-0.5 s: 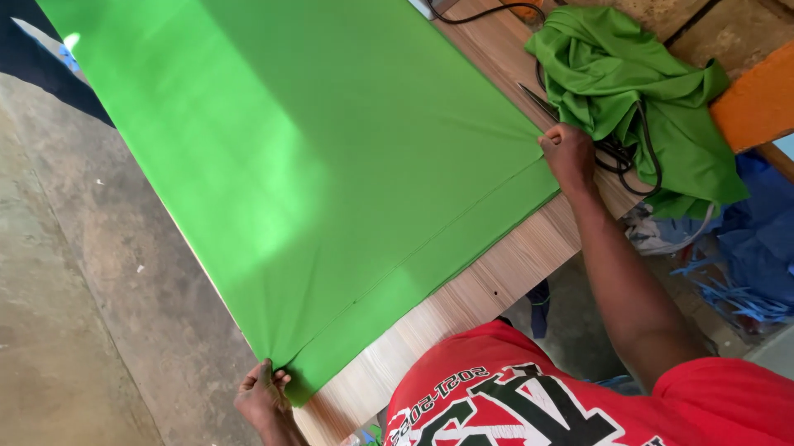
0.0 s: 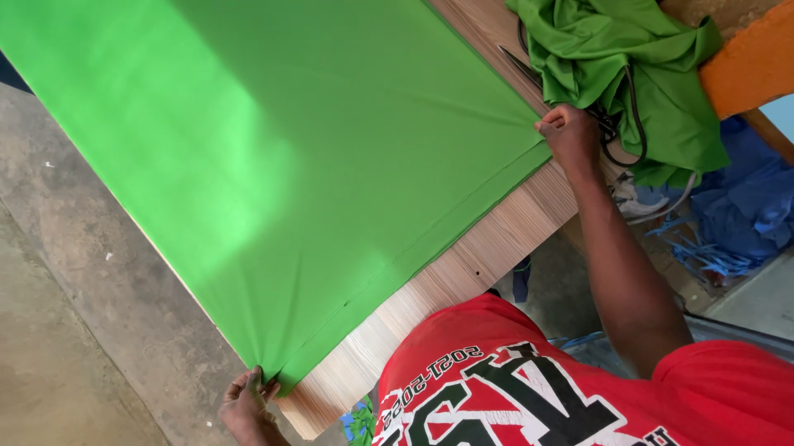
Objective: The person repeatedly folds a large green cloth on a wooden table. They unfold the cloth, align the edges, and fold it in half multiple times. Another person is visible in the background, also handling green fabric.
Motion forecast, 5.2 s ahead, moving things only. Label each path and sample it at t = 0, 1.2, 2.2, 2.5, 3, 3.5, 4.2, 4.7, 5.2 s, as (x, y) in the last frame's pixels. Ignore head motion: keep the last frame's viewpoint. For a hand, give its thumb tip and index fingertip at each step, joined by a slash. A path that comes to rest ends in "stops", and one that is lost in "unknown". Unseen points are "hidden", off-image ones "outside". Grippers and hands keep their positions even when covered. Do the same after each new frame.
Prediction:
large green cloth sheet: (267, 124) (285, 163) (290, 153) (285, 125) stops
left hand: (259, 371)/(255, 376) (275, 381)/(274, 387) (271, 380)/(275, 386) (261, 351)/(247, 355) (300, 293)/(259, 294) (300, 290)/(259, 290) (300, 292)/(259, 292) stops
right hand: (536, 125)/(545, 127) (559, 135)/(565, 133) (561, 139)/(566, 133) (524, 132)/(532, 102) (447, 100)/(477, 69) (378, 78)/(388, 33) (477, 125)/(480, 94) (513, 156)/(514, 143) (517, 155)/(512, 142)

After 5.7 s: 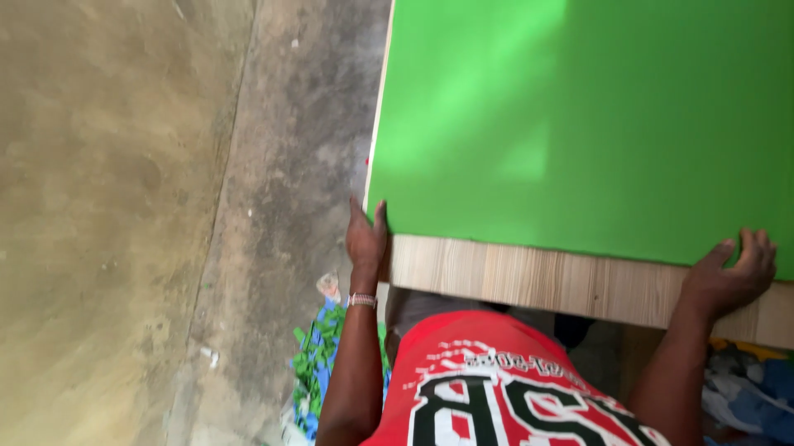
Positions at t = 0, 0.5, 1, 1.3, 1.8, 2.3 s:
left hand: (382, 205)/(350, 196) (373, 212)/(360, 207) (372, 214)/(360, 210) (374, 210)/(350, 201) unknown
right hand: (732, 246)/(744, 234) (729, 245)/(738, 234) (727, 248)/(738, 237) (730, 249)/(739, 238) (722, 246)/(731, 232) (716, 257)/(726, 244)

